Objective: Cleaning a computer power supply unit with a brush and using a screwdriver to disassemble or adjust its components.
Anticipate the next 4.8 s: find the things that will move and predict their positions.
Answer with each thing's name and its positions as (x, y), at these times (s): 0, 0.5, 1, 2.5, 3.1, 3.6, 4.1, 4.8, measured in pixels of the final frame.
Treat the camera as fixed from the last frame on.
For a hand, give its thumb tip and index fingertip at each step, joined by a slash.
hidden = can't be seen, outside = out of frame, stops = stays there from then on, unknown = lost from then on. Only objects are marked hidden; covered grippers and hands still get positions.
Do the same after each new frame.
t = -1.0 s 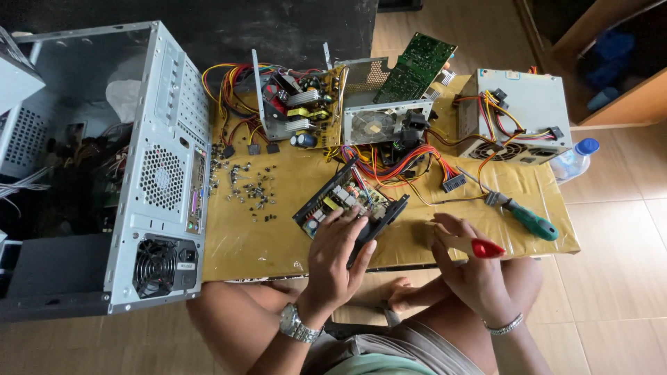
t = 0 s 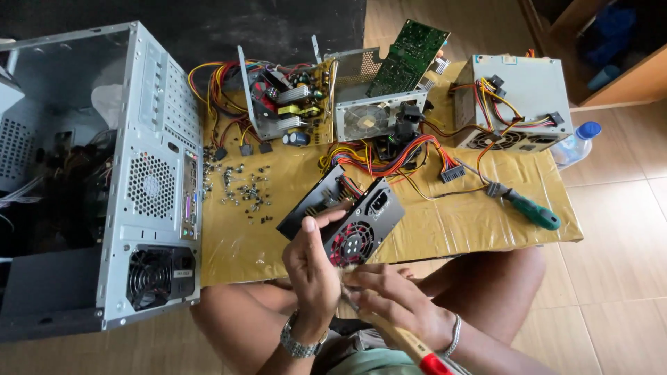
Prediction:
black open power supply unit: (344, 216) (340, 219) (340, 220) (339, 221) (345, 225) (331, 229) stops
wooden brush with red tip: (401, 339) (424, 289) (457, 246) (421, 303) (505, 227) (392, 217) (387, 207) (388, 206)
left hand: (306, 227)/(343, 216) (306, 233)/(347, 221) (299, 237)/(350, 224) (298, 244)/(355, 228) (373, 277)/(367, 258) (349, 270)/(326, 236) (349, 268)/(330, 260) (349, 269)/(329, 262)
right hand: (387, 295)/(373, 286) (398, 279)/(387, 268) (401, 277)/(402, 231) (397, 287)/(385, 265) (462, 215)/(471, 192) (384, 225)/(376, 221) (374, 219)/(367, 215) (373, 223)/(366, 218)

